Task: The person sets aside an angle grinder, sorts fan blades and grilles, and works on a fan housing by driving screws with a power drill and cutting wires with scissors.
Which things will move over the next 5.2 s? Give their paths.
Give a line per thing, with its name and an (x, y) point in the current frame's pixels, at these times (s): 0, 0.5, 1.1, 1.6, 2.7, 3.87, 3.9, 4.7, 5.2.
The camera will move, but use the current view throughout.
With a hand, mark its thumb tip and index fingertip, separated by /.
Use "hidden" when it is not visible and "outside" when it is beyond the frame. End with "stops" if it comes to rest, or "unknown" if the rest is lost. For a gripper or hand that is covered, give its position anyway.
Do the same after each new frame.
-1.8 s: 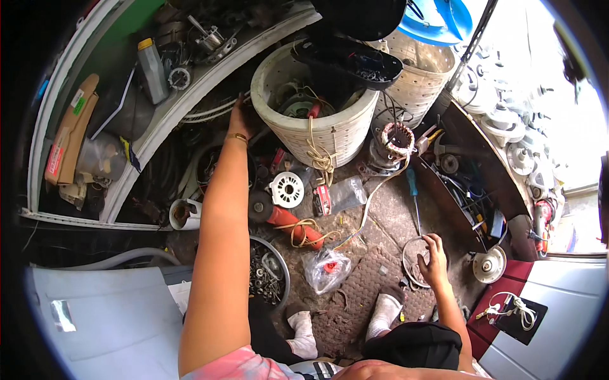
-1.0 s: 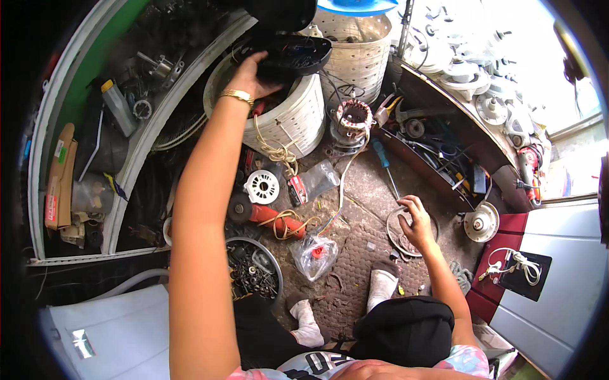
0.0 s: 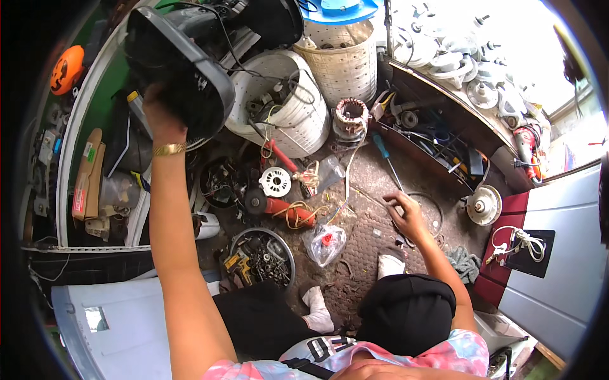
black fan stand with base and motor: (181, 71) (378, 213) (440, 215) (411, 251) (387, 246) (387, 246) (387, 246) (419, 255) (407, 242)
red soldering iron with beige cord: (290, 164) (290, 164) (346, 202) (303, 179) (248, 165) (266, 165) stops
white round slotted motor cover: (275, 181) (275, 181) (275, 181) (275, 181) (275, 181) (171, 96) (161, 95) hidden hidden
black power cord: (262, 76) (278, 139) (344, 147) (349, 165) (349, 165) (381, 209) (377, 210) (371, 194) (371, 194)
left hand: (160, 83)/(176, 56) (335, 257)/(349, 224) (343, 205)/(341, 179) (281, 185)/(279, 178) (269, 184)/(262, 180) (178, 104)/(165, 104) (176, 105)/(165, 105) (327, 179)/(324, 167) (365, 258)/(365, 241)
right hand: (390, 209)/(387, 199) (418, 170)/(372, 172) (437, 233)/(439, 208) (398, 256)/(390, 239) (302, 161)/(302, 140) (392, 220)/(385, 210) (392, 222)/(385, 212) (447, 239)/(463, 229) (420, 229)/(434, 213)

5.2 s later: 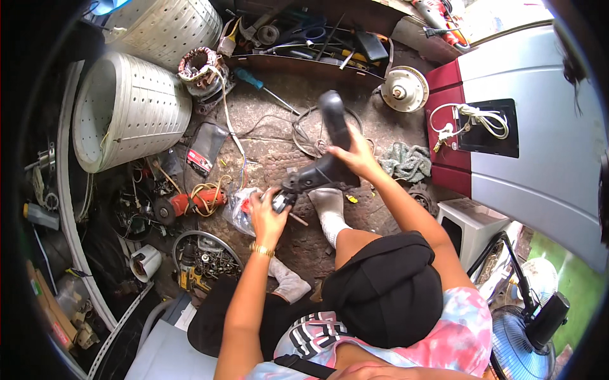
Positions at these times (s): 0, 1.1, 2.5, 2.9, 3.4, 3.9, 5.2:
black fan stand with base and motor: (322, 171) (276, 149) (304, 170) (306, 165) stops
yellow and black cordless drill: (193, 278) (193, 278) (193, 278) (193, 278) (193, 278) (193, 286) (299, 185)
blue-handled scissors: (304, 39) (331, 52) hidden hidden hidden (332, 49) (332, 49)
left hand: (289, 208)/(278, 189) (219, 187)/(235, 194) (263, 209)/(273, 212) (169, 228)/(174, 227) (196, 268)/(173, 256) (189, 273)/(177, 271) (278, 161)/(279, 173)
right hand: (332, 147)/(342, 120) (352, 63)/(349, 53) (338, 72)/(328, 61) (360, 144)/(352, 133) (384, 196)/(378, 184) (397, 245)/(395, 236) (310, 207)/(293, 157)

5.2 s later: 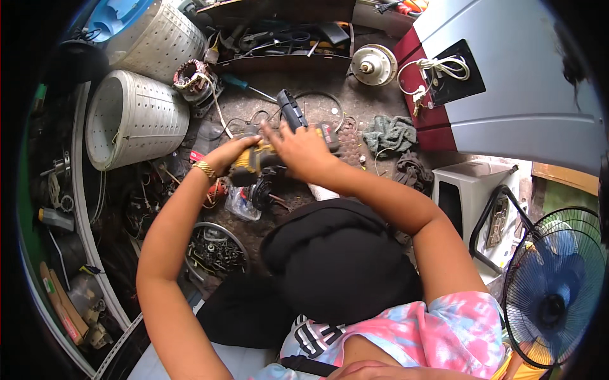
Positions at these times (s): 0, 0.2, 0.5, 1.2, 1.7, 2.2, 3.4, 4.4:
black fan stand with base and motor: (288, 119) (288, 119) (288, 132) (260, 173) (285, 178) (275, 173) stops
yellow and black cordless drill: (276, 155) (314, 140) (369, 134) (342, 142) (332, 143) (336, 137) (311, 167) (307, 172)
left hand: (257, 137)/(261, 151) (277, 123)/(284, 135) (309, 142)/(274, 124) (269, 174)/(247, 159) (273, 172)/(258, 152) (258, 163)/(257, 154) stops
right hand: (288, 173)/(264, 128) (304, 146)/(287, 118) (360, 142)/(364, 131) (346, 155)/(346, 134) (330, 155)/(327, 153) (328, 158)/(326, 145) (324, 195)/(311, 174) (323, 196)/(311, 179)

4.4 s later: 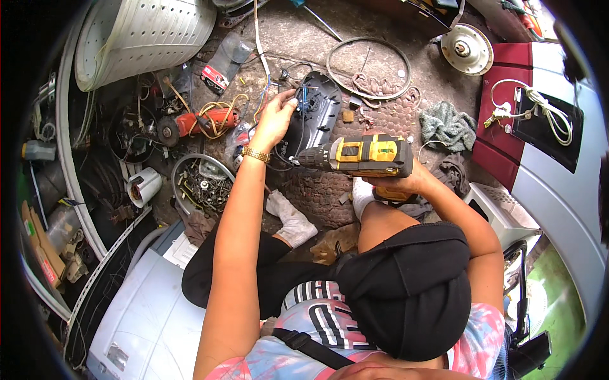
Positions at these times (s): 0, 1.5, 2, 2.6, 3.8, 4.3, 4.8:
yellow and black cordless drill: (366, 160) (396, 126) (370, 156) (363, 150) (411, 129) (393, 128) (411, 134)
left hand: (295, 102)/(293, 91) (299, 102)/(299, 99) (297, 100)/(293, 99) (298, 98)/(295, 96) (287, 153)/(279, 142) (291, 155)/(283, 148) (154, 95)/(154, 93)
right hand: (365, 183)/(358, 156) (388, 146)/(385, 128) (366, 182)/(359, 147) (360, 176)/(352, 149) (411, 140)/(412, 112) (398, 146)/(396, 116) (397, 146)/(395, 116)

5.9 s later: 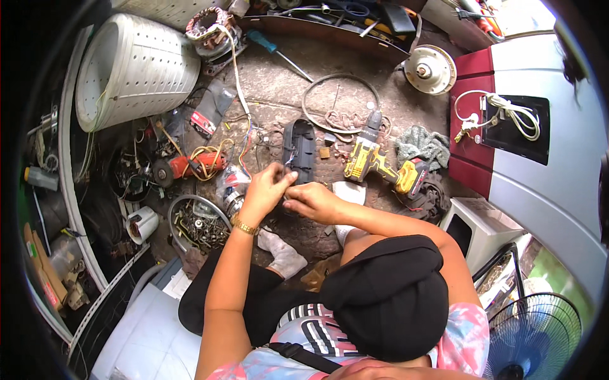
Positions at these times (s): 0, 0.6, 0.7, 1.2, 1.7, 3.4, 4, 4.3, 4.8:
black fan stand with base and motor: (295, 157) (252, 137) (248, 138) (250, 154) (256, 155) (267, 186) stops
blue-handled scissors: (341, 10) (341, 10) (341, 10) (304, 76) (280, 130) (354, 13) stops
black power cord: (285, 185) (239, 131) (231, 132) (221, 141) (225, 141) (259, 52) outside (345, 65) (243, 233)
left hand: (281, 174)/(279, 176) (233, 141)/(234, 138) (232, 138)/(233, 138) (214, 150)/(221, 149) (220, 148)/(226, 147) (228, 21)/(249, 4) (211, 140)/(218, 135) (214, 183)/(220, 142) (215, 217)/(218, 207)
right hand: (283, 208)/(289, 205) (354, 41)/(346, 29) (356, 14)/(347, 2) (350, 5)/(347, 1) (321, 141)/(299, 122) (288, 49)/(264, 60) unknown

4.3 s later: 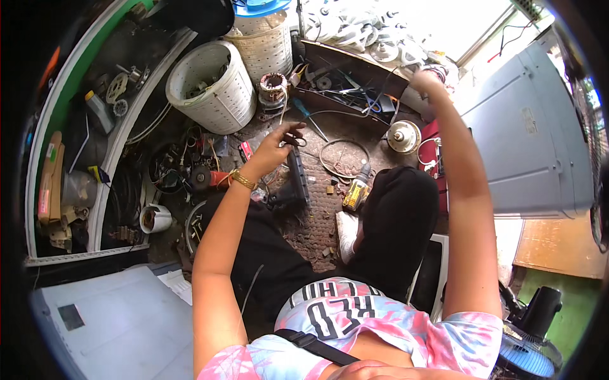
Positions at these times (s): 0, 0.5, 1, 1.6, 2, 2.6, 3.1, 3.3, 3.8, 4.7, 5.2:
black power cord: (357, 114) (300, 173) (308, 169) (309, 196) (287, 173) (312, 192) (293, 191) (264, 176) (244, 137) (319, 190) (324, 196)
left hand: (292, 148)/(306, 127) (276, 176)/(288, 162) (290, 188)/(285, 179) (309, 206)/(312, 188) (258, 168)/(261, 167) (282, 198)/(284, 198) (249, 206)/(246, 201) (198, 191)/(197, 186) (131, 168)/(134, 169) (301, 195)/(306, 171) (315, 199)/(317, 196)
right hand: (397, 69)/(405, 74) (319, 172)/(325, 173) (337, 169)/(331, 164) (310, 204)/(309, 191) (323, 188)/(322, 185) (330, 201)/(329, 193) (335, 193)/(333, 184) (332, 178)/(329, 170) (354, 140)/(353, 128) (322, 202)/(312, 186) (331, 206)/(333, 199)

